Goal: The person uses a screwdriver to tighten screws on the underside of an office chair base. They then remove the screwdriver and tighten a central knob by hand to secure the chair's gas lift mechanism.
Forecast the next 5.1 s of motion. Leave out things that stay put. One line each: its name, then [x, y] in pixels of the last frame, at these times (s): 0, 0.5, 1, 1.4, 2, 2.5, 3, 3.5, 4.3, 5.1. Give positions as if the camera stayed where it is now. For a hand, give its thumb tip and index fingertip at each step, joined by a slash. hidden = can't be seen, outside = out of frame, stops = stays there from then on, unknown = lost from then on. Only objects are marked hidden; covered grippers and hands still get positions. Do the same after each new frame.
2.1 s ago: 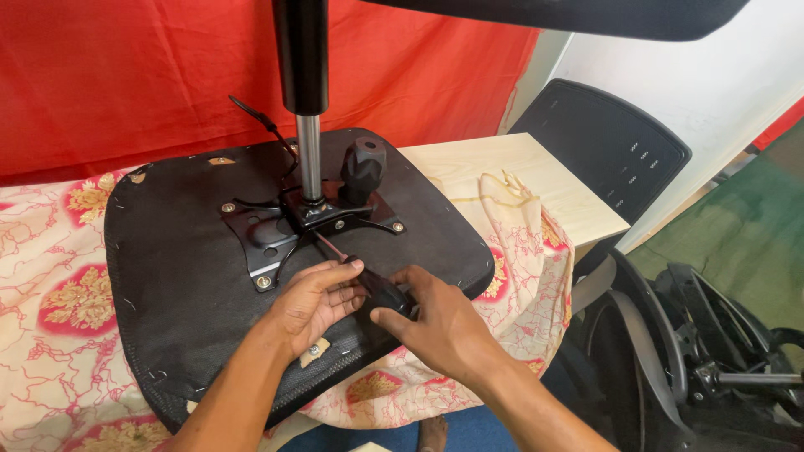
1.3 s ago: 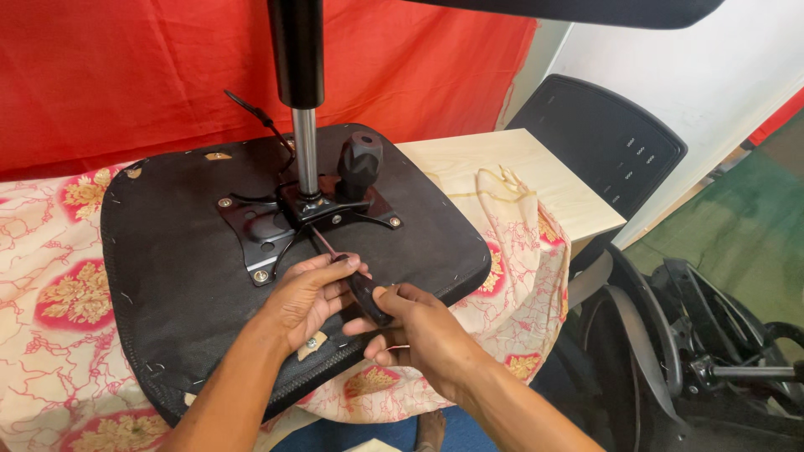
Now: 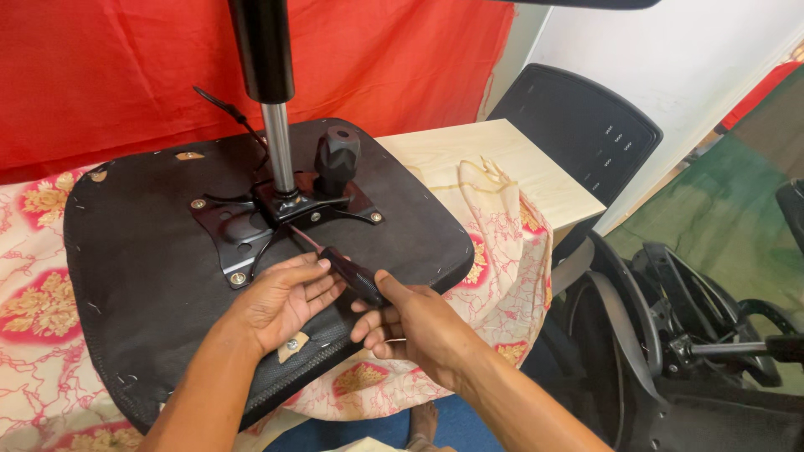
black-handled screwdriver: [344, 267] [346, 269] [352, 269] [348, 273] [352, 268] [359, 257] [354, 261] [357, 267] [353, 263] [351, 257]
left hand: [326, 264]/[335, 259] [338, 269]/[349, 259] [344, 271]/[358, 266] [349, 261]/[358, 266] [347, 258]/[351, 260] [357, 257]/[356, 258] [355, 261]/[362, 262] [355, 268]/[362, 262] [346, 270]/[360, 263] [347, 261]/[361, 262]
right hand: [380, 271]/[359, 311] [378, 269]/[356, 300] [387, 271]/[366, 306] [371, 305]/[386, 302] [375, 299]/[387, 286] [384, 290]/[399, 264] [372, 295]/[396, 269] [370, 297]/[404, 277] [379, 280]/[394, 308] [382, 256]/[370, 307]

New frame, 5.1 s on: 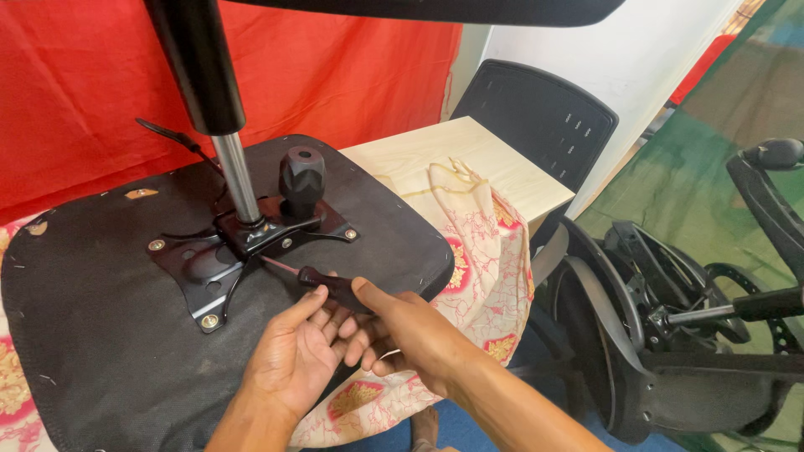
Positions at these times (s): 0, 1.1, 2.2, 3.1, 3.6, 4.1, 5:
black-handled screwdriver: [324, 282] [318, 289] [316, 301] stops
left hand: [321, 286]/[336, 283] [316, 293]/[325, 283] [317, 300]/[320, 295] [306, 303]/[325, 290] [306, 292]/[330, 292] [304, 296]/[331, 286] [306, 290]/[322, 296]
right hand: [356, 279]/[350, 333] [349, 291]/[348, 330] [340, 340]/[360, 337] [344, 308]/[348, 331] [344, 303]/[348, 321] [339, 309]/[351, 330] [337, 335]/[365, 312]

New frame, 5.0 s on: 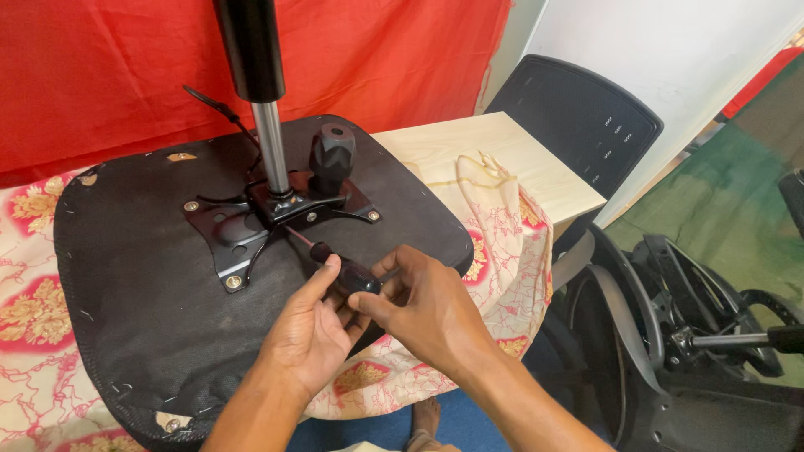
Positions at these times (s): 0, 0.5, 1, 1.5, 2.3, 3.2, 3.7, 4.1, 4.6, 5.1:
left hand: [332, 258]/[346, 266] [335, 258]/[354, 266] [336, 263]/[348, 269] [340, 261]/[353, 268] [331, 278]/[353, 267] [334, 276]/[348, 271] [339, 261]/[353, 270] [342, 272]/[363, 278] [343, 276]/[366, 274] [342, 276]/[359, 272]
right hand: [359, 302]/[386, 285] [351, 299]/[382, 273] [354, 300]/[385, 276] [353, 299]/[390, 284] [355, 289]/[345, 319] [356, 300]/[373, 301] [354, 308]/[381, 293] [383, 266]/[365, 309] [369, 262]/[374, 301] [369, 271]/[366, 319]

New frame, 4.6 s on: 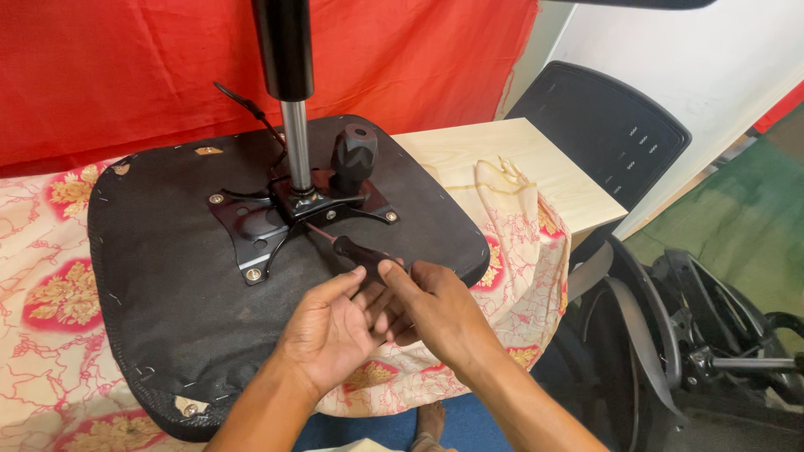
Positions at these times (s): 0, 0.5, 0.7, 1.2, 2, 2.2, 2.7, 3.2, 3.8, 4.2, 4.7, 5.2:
black-handled screwdriver: [357, 254] [360, 259] [357, 268] [355, 271] [350, 264] [355, 257] [368, 260] [369, 264] [368, 260] [369, 261] [399, 275] [401, 271]
left hand: [358, 272]/[381, 270] [357, 272]/[374, 268] [364, 268]/[376, 279] [364, 273]/[375, 268] [358, 248]/[364, 261] [347, 252]/[365, 258] [373, 253]/[375, 263] [374, 248]/[383, 258] [370, 237]/[376, 251] [348, 242]/[382, 245] [341, 248]/[346, 246] [343, 229]/[352, 224]
right hand: [384, 259]/[388, 298] [384, 268]/[380, 315] [373, 304]/[408, 310] [378, 302]/[395, 315] [365, 304]/[393, 312] [372, 290]/[395, 299] [388, 290]/[418, 274] [384, 307]/[407, 295] [383, 291]/[401, 296] [388, 253]/[389, 293] [430, 289]/[432, 316] [429, 303]/[438, 314]

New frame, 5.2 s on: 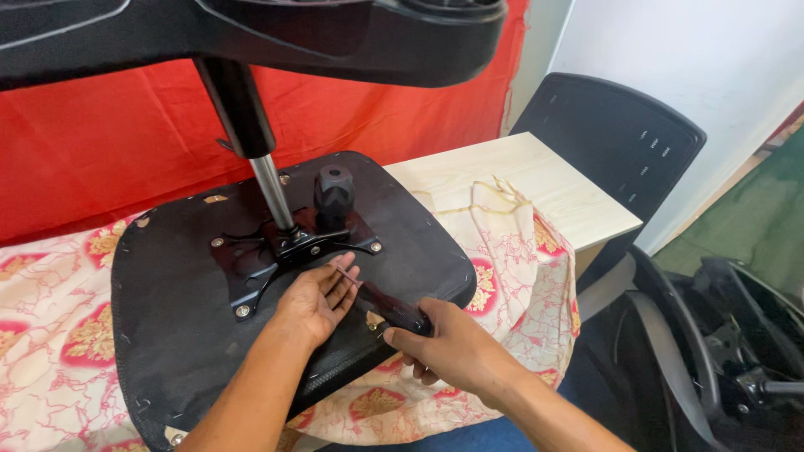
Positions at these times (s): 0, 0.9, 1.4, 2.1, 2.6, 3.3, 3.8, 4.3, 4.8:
black-handled screwdriver: [378, 301] [367, 303] [367, 293] [367, 282] [363, 279] [367, 275] [371, 278] [370, 281] [392, 247]
left hand: [332, 263]/[342, 257] [334, 261]/[346, 251] [334, 259]/[346, 253] [332, 257]/[345, 252] [334, 253]/[335, 254] [336, 258]/[339, 257] [338, 257]/[340, 257] [339, 257]/[342, 260] [313, 256]/[329, 262]
right hand: [387, 334]/[402, 344] [388, 302]/[365, 331] [387, 307]/[383, 339] [393, 274]/[360, 322] [386, 269]/[370, 324] [385, 278]/[391, 309] [374, 285]/[387, 297] [372, 287]/[379, 309] [400, 262]/[396, 268]

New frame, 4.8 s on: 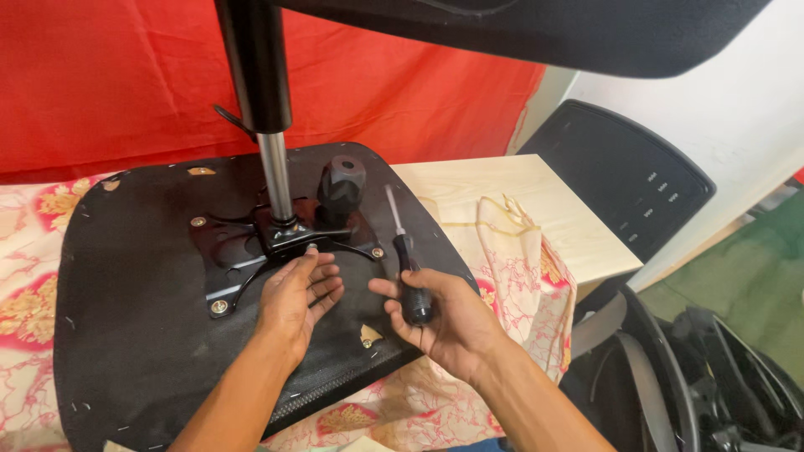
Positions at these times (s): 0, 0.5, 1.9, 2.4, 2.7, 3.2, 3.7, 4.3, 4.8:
black-handled screwdriver: [406, 257] [411, 201] [383, 182] [434, 178] [464, 194] [442, 223] [429, 230] [453, 237] [400, 252]
black office chair seat with gas lift and base: [284, 230] [284, 230] [293, 240] [341, 216] [371, 217] [362, 223] [353, 220] [333, 224] [333, 224]
left hand: [312, 251]/[327, 260] [293, 233]/[302, 228] [290, 100]/[256, 99] [341, 75]/[311, 80] [384, 78]/[359, 77] [379, 80]/[369, 76] [373, 86]/[363, 90] [323, 213]/[304, 182] [326, 186]/[321, 168]
right hand: [412, 275]/[406, 280] [386, 223]/[387, 213] [355, 210]/[361, 198] [395, 199]/[406, 192] [420, 209]/[435, 200] [399, 236]/[412, 213] [384, 240]/[402, 217] [416, 258]/[424, 246] [386, 241]/[369, 265]

